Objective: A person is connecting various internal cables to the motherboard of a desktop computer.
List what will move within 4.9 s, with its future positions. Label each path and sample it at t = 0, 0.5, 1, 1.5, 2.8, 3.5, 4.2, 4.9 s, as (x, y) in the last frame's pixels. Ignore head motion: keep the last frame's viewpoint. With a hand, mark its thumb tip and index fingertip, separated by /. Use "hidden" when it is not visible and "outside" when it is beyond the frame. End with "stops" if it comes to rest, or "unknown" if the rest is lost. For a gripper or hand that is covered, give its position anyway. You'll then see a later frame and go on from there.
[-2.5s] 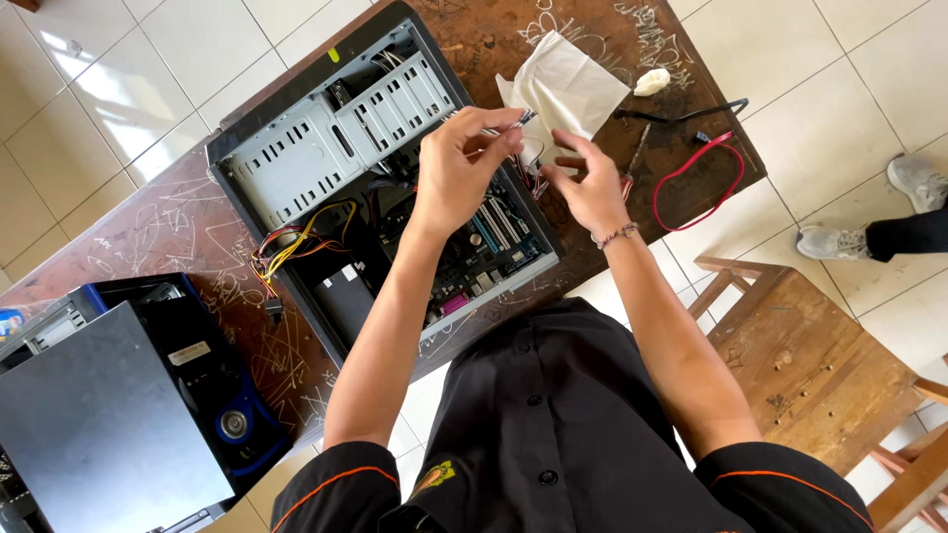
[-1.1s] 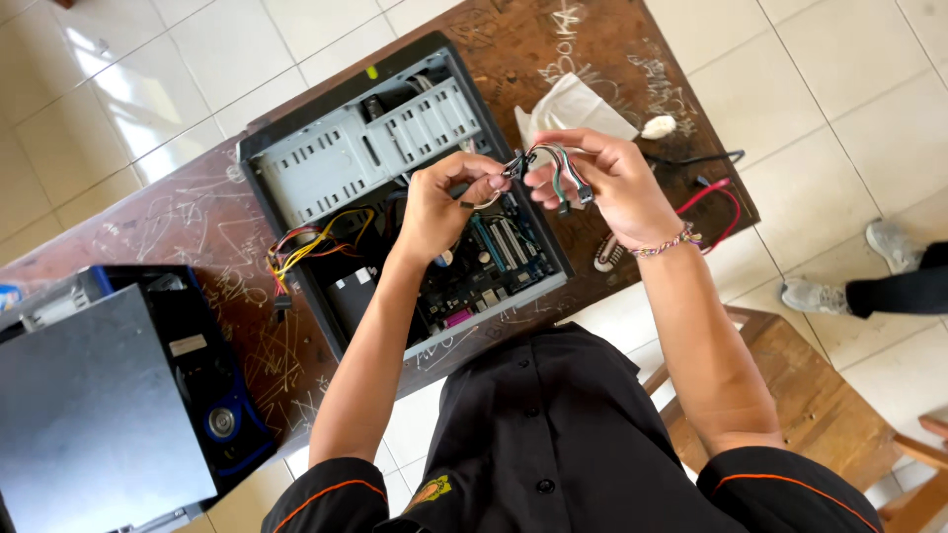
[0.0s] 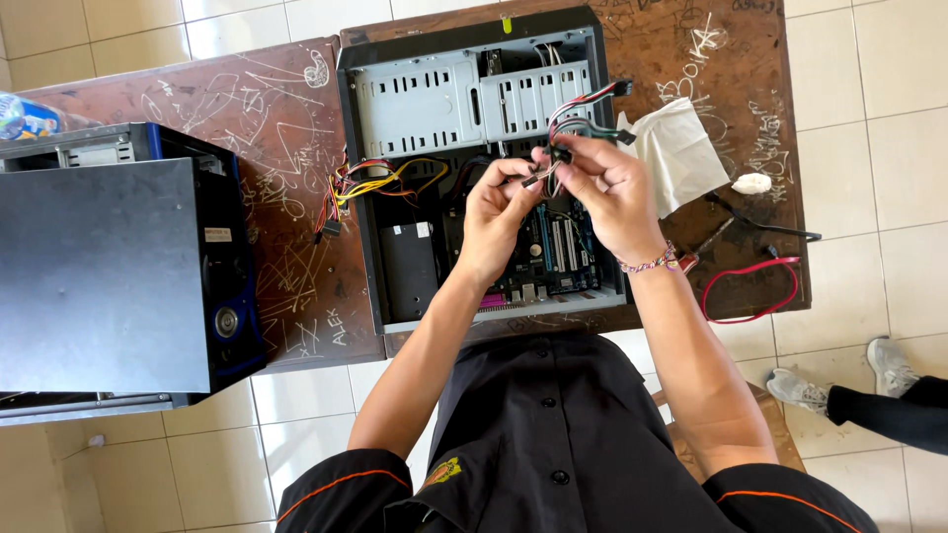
bundle of thin multicolored front-panel wires: (560, 145) (576, 145) (555, 149) (560, 150) (604, 164) (484, 82) (427, 91) (426, 104)
left hand: (535, 182)/(534, 170) (489, 160)/(484, 154) (539, 159)/(521, 112) (545, 159)/(541, 117) (587, 172)/(577, 165) (470, 94)/(452, 75) (415, 102)/(382, 72) (404, 117)/(400, 96)
right hand: (555, 170)/(551, 134) (584, 157)/(586, 132) (568, 173)/(566, 156) (571, 170)/(571, 153) (621, 161)/(620, 152) (509, 96)/(508, 71) (437, 92)/(437, 78) (444, 98)/(449, 83)

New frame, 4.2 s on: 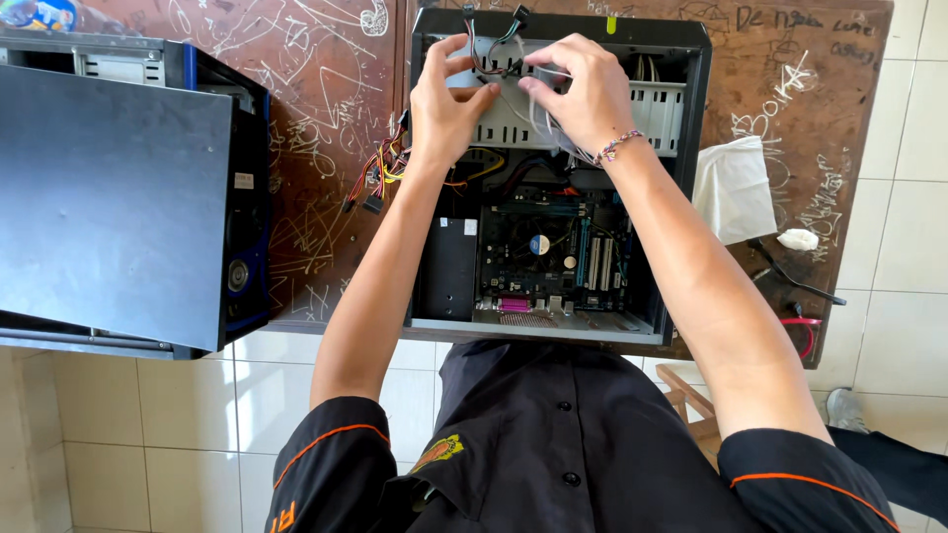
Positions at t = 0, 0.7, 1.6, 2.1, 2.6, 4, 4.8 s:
bundle of thin multicolored front-panel wires: (507, 74) (502, 88) (525, 100) stops
white and gray front-panel cable: hidden (538, 190) (578, 188) (582, 190) (599, 203) (637, 76) (650, 74)
left hand: (494, 84)/(466, 43) (478, 99)/(480, 76) (550, 196)/(558, 188) (554, 219)/(554, 210) (593, 233)/(602, 196) (509, 146)/(510, 135) (539, 141)/(538, 130)
right hand: (523, 80)/(525, 65) (540, 96)/(546, 78) (585, 211)/(591, 217) (579, 201)/(584, 200) (601, 186)/(593, 186) (657, 75)/(644, 82) (631, 64)/(643, 71)

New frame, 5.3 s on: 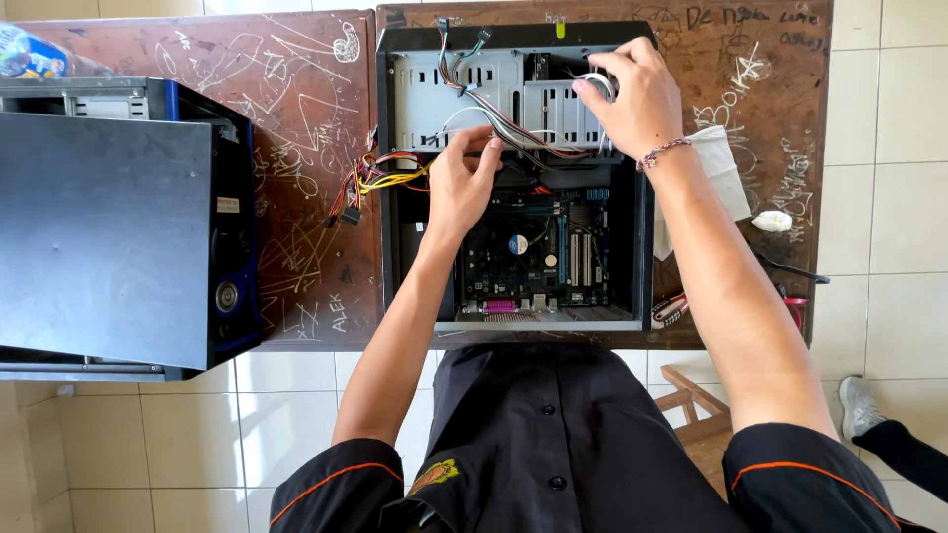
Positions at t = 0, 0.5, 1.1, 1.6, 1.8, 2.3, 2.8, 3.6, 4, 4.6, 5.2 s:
bunch of yellow, red and black power cables: (367, 178) (367, 178) (348, 202) (327, 180) (404, 188) (422, 206) (429, 247) (479, 221) (483, 207) (457, 199) (444, 206)
left hand: (495, 141)/(494, 131) (462, 158)/(470, 150) (313, 285)/(318, 271) (305, 240)/(293, 222) (373, 231)/(316, 183) (416, 240)/(400, 207) (420, 237)/(407, 193) (380, 226)/(407, 204) (457, 246)/(454, 207) (435, 229)/(426, 190) (480, 258)/(441, 198)
right hand: (580, 84)/(592, 64) (550, 88)/(554, 80) (357, 191)/(354, 184) (351, 168)/(337, 165) (402, 187)/(396, 186) (415, 222)/(400, 191) (408, 282)/(416, 285) (492, 184)/(486, 199) (511, 150)/(501, 167) (477, 148)/(479, 166) (454, 159)/(450, 176)

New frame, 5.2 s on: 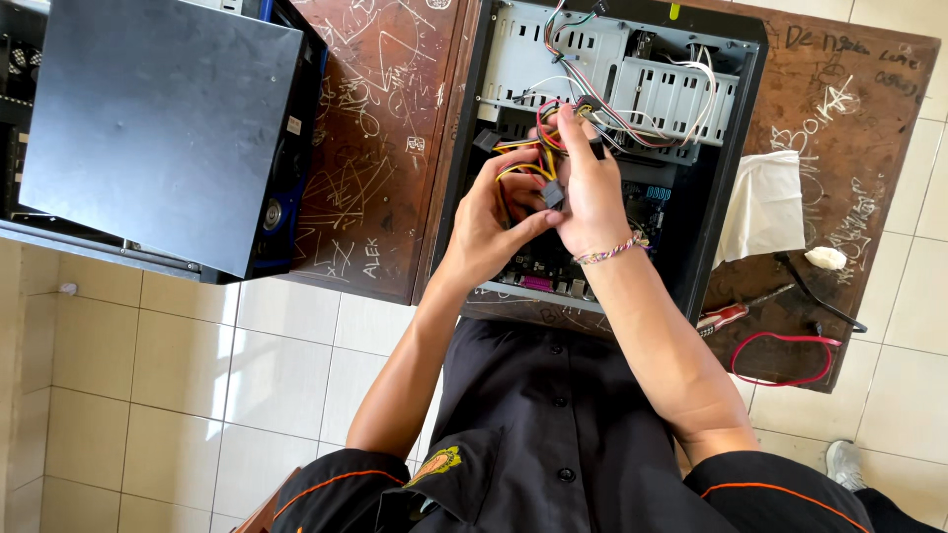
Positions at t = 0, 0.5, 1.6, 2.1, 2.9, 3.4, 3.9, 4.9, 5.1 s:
bunch of yellow, red and black power cables: (539, 157) (493, 176) (530, 199) (525, 190) (524, 197) (539, 190) (549, 198) (556, 194) (554, 191)
left hand: (560, 218)/(534, 150) (464, 209)/(464, 168) (518, 204)/(528, 172) (486, 184)/(484, 127) (452, 212)/(458, 200) (488, 246)/(486, 217) (531, 208)/(555, 176) (450, 166)/(471, 143) (447, 183)/(462, 156)
right hand: (567, 108)/(553, 127) (548, 180)/(539, 180) (571, 228)/(548, 230) (610, 231)/(587, 225) (619, 212)/(606, 200) (600, 224)/(596, 209) (597, 231)/(591, 215) (651, 230)/(645, 217) (651, 228)/(645, 214)

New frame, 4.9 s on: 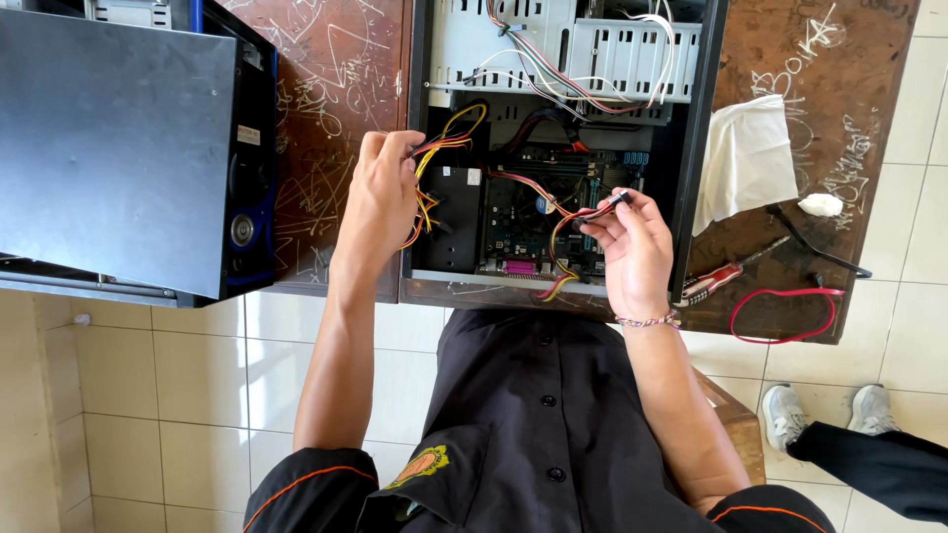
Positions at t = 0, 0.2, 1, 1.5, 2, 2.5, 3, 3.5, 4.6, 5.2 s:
bunch of yellow, red and black power cables: (518, 181) (516, 177) (553, 177) (544, 169) (549, 184) (526, 210) (512, 209) (513, 204) (516, 179) (552, 188)
left hand: (403, 165)/(421, 139) (404, 183)/(415, 153) (563, 287)/(558, 285) (487, 234)/(511, 230) (511, 259)/(526, 247) (450, 215)/(456, 188) (454, 164)/(471, 164) (454, 148)/(466, 143) (485, 139)/(493, 137) (541, 157)/(544, 158)
right hand: (623, 205)/(617, 192) (623, 203)/(616, 189) (613, 166)/(606, 157) (616, 155)/(610, 146) (627, 161)/(620, 147) (594, 187)/(587, 172) (569, 187)/(565, 173) (573, 184)/(569, 170) (565, 165)/(563, 158) (591, 159)/(583, 152)

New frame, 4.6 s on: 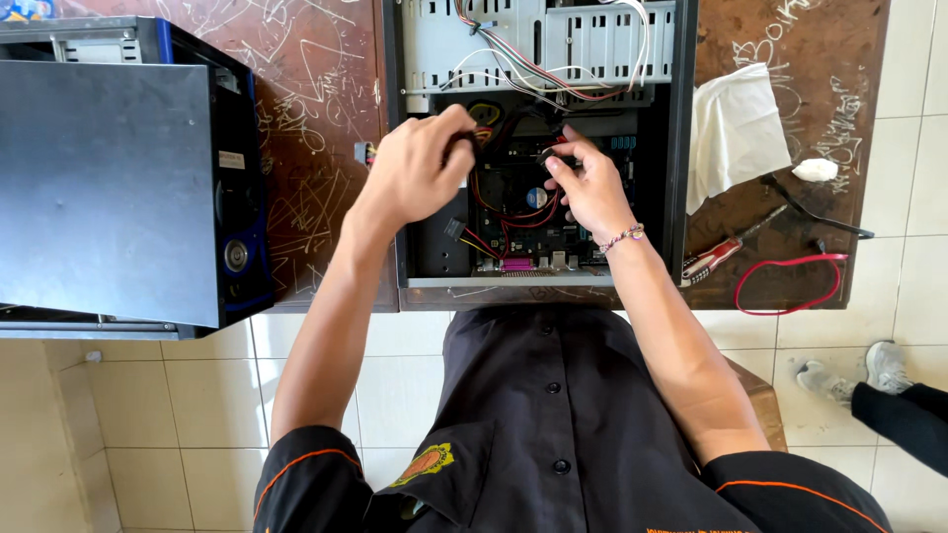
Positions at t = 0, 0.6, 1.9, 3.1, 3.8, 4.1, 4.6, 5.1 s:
bunch of yellow, red and black power cables: (501, 178) (539, 182) (523, 166) (524, 169) (522, 167) (522, 168) (522, 167) (507, 182)
left hand: (464, 141)/(472, 138) (525, 152)/(528, 152) (535, 179)/(531, 177) (533, 180)/(530, 182) (532, 177)/(533, 180) (534, 179)/(533, 180) (532, 175)/(534, 177) (561, 164)/(544, 167)
right hand: (549, 158)/(546, 151) (576, 148)/(567, 142) (563, 139)/(561, 144) (551, 141)/(556, 136) (556, 141)/(559, 134) (553, 140)/(557, 136) (558, 139)/(561, 134) (561, 138)/(567, 134)

